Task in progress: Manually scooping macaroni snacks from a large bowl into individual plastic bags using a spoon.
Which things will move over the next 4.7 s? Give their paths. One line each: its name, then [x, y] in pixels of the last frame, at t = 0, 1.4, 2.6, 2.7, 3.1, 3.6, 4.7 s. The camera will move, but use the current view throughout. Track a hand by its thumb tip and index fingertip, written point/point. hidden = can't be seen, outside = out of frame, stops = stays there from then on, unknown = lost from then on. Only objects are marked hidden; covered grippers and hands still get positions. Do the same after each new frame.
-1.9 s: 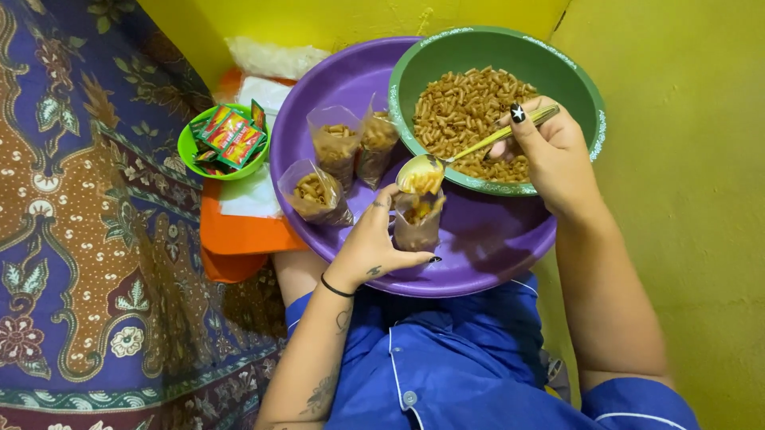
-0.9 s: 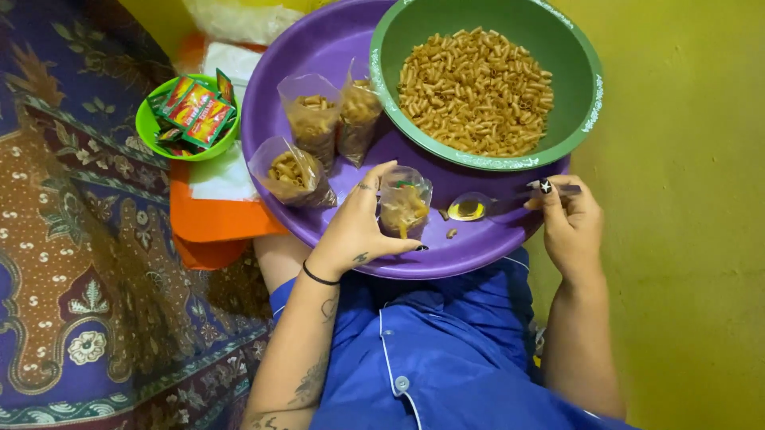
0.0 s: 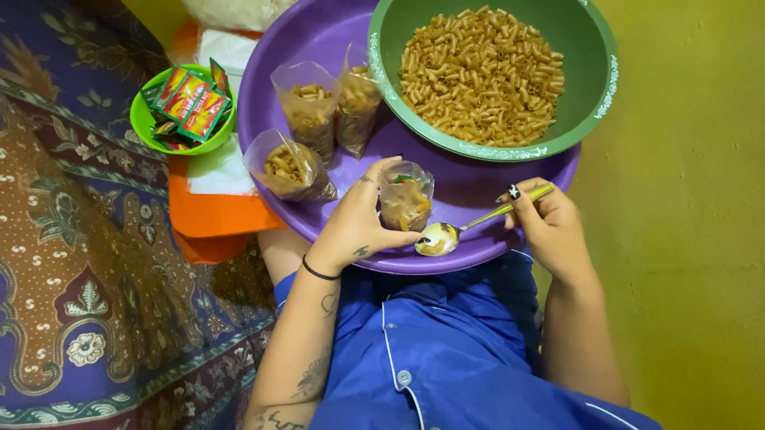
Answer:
metal spoon: [482, 220] [494, 192] [485, 213] [493, 210] [496, 209] [484, 217] [501, 172]
left hand: [420, 243]/[400, 160] [422, 243]/[402, 165] [422, 246]/[406, 165] [419, 247]/[403, 163] [418, 215]/[385, 174] [405, 210]/[388, 205] [414, 265]/[404, 249]
right hand: [512, 190]/[503, 198] [532, 183]/[522, 188] [531, 189]/[517, 199] [541, 187]/[531, 196] [532, 192]/[522, 197] [514, 197]/[505, 204] [549, 176]/[533, 177]

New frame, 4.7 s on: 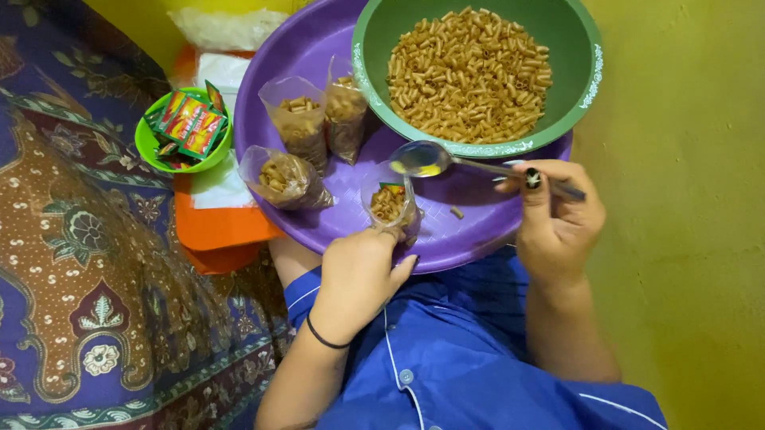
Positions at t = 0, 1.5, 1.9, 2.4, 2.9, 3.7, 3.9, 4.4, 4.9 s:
metal spoon: [483, 167] [458, 225] [465, 223] [431, 143] [427, 190] [425, 192] [422, 197] [417, 204] [421, 199]
clear plastic bag of macaroni: [392, 209] [376, 180] [376, 180] [377, 180] [388, 190] [398, 201] [396, 196] [392, 193] [397, 199]
left hand: [408, 264]/[398, 250] [405, 246]/[334, 150] [395, 216]/[323, 156] [397, 224]/[349, 151] [394, 228]/[377, 157] [403, 238]/[392, 168] [398, 233]/[388, 167] [402, 236]/[375, 161] [397, 233]/[393, 179]
right hand: [528, 169]/[515, 170] [482, 216]/[478, 223] [501, 196]/[492, 205] [459, 155]/[447, 140] [456, 198]/[457, 198] [445, 203]/[448, 205] [436, 203]/[440, 208] [426, 207]/[429, 211] [437, 206]/[437, 207]

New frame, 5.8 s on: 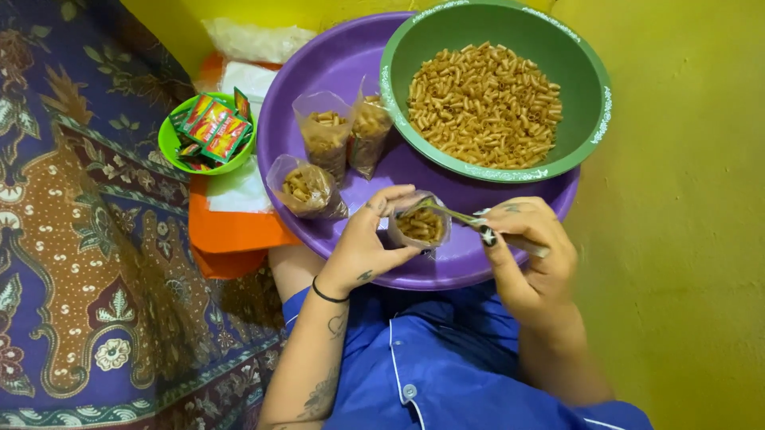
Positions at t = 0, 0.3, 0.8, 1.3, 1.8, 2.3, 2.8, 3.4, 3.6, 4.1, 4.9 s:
metal spoon: [466, 220] [468, 219] [524, 89] [497, 102] [502, 123] [514, 115] [495, 174] [457, 216] [452, 224] stops
left hand: [422, 253]/[419, 190] [415, 262]/[398, 178] [418, 258]/[404, 180] [425, 260]/[400, 179] [422, 264]/[399, 180] [423, 257]/[398, 179] [423, 254]/[402, 181] [415, 252]/[399, 177] stops
right hand: [484, 229]/[485, 228] [504, 229]/[503, 231] [571, 75]/[560, 78] [514, 99]/[509, 96] [530, 105]/[519, 111] [566, 83]/[557, 88] [536, 142]/[527, 137] [479, 234]/[469, 220] [474, 248]/[460, 229] [470, 250]/[460, 229] [470, 254]/[460, 230]

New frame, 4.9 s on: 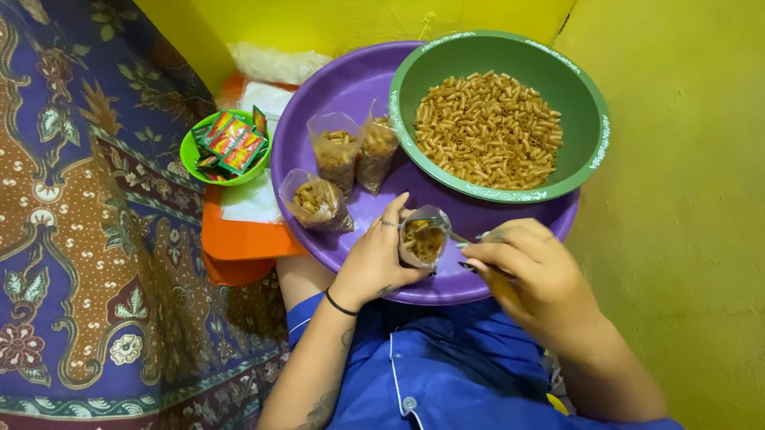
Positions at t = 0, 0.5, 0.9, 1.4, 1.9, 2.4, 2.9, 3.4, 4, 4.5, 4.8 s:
left hand: [423, 275]/[404, 195] [429, 272]/[411, 202] [428, 284]/[414, 199] [424, 271]/[411, 196] [415, 276]/[412, 198] [419, 271]/[403, 201] [420, 278]/[411, 198] [424, 287]/[413, 205] [427, 264]/[422, 202] [426, 271]/[407, 198] [428, 276]/[409, 194]
right hand: [477, 272]/[469, 249] [466, 277]/[461, 258] [467, 253]/[461, 249] [475, 243]/[470, 239] [483, 248]/[477, 245] [473, 249]/[471, 256] [470, 241]/[468, 244] [482, 237]/[480, 240] [454, 253]/[453, 258] [472, 251]/[471, 255] [468, 249]/[465, 255]

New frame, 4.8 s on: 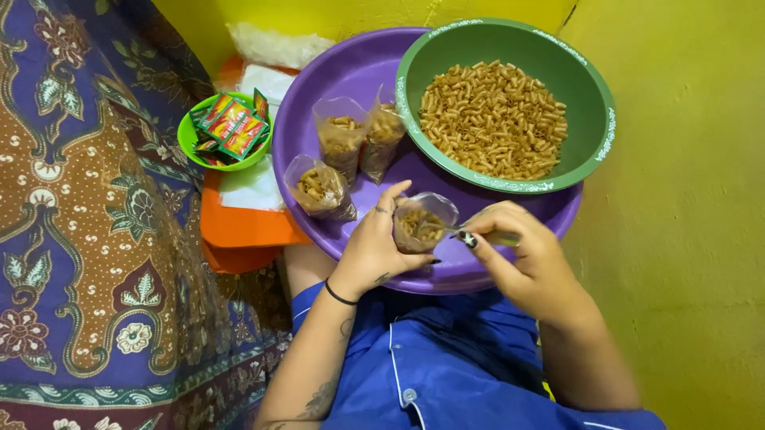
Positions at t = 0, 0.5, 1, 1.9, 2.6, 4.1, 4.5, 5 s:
metal spoon: [457, 231] [461, 230] [453, 239] [450, 234] [551, 177] [511, 146] [526, 141] [543, 140]
left hand: [429, 264]/[411, 182] [423, 253]/[418, 198] [426, 254]/[422, 195] [426, 274]/[415, 191] [420, 258]/[421, 202] [433, 276]/[405, 183] stops
right hand: [471, 237]/[467, 243] [478, 239]/[476, 242] [463, 244]/[463, 251] [463, 242]/[462, 244] [579, 173]/[579, 177] [536, 126]/[520, 137] [562, 116]/[546, 126] [588, 112]/[571, 122]

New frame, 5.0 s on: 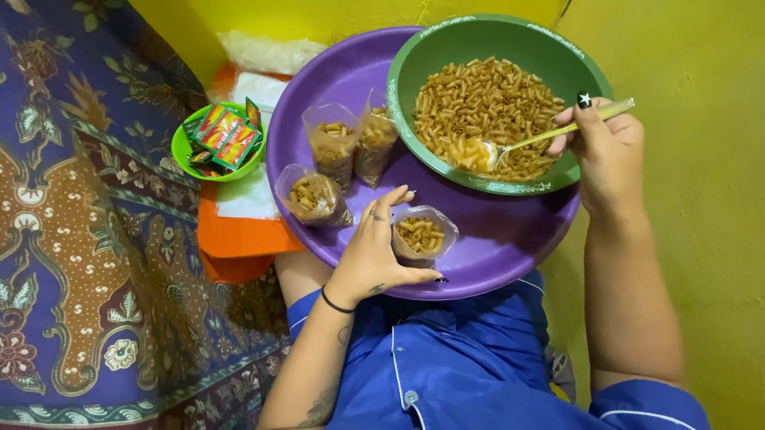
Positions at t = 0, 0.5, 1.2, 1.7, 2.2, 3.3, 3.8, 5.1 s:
metal spoon: [538, 137] [495, 188] [541, 205] [475, 228] [452, 194] [508, 218] [522, 218] [481, 185]
clear plastic bag of macaroni: [422, 236] [422, 238] [416, 233] [386, 211] [391, 212] [413, 223] [395, 215] [408, 228]
left hand: [436, 279]/[404, 188] [434, 275]/[410, 193] [421, 260]/[411, 197] [410, 220]/[374, 186] [409, 226]/[376, 183] [418, 251]/[399, 193] [404, 232]/[383, 189] [417, 245]/[401, 195]
right hand: [582, 107]/[564, 117] [527, 158]/[518, 164] [592, 200]/[573, 203] [491, 228]/[496, 230] [465, 209]/[456, 206] [552, 255]/[544, 238] [569, 232]/[561, 212] [531, 172]/[529, 161]

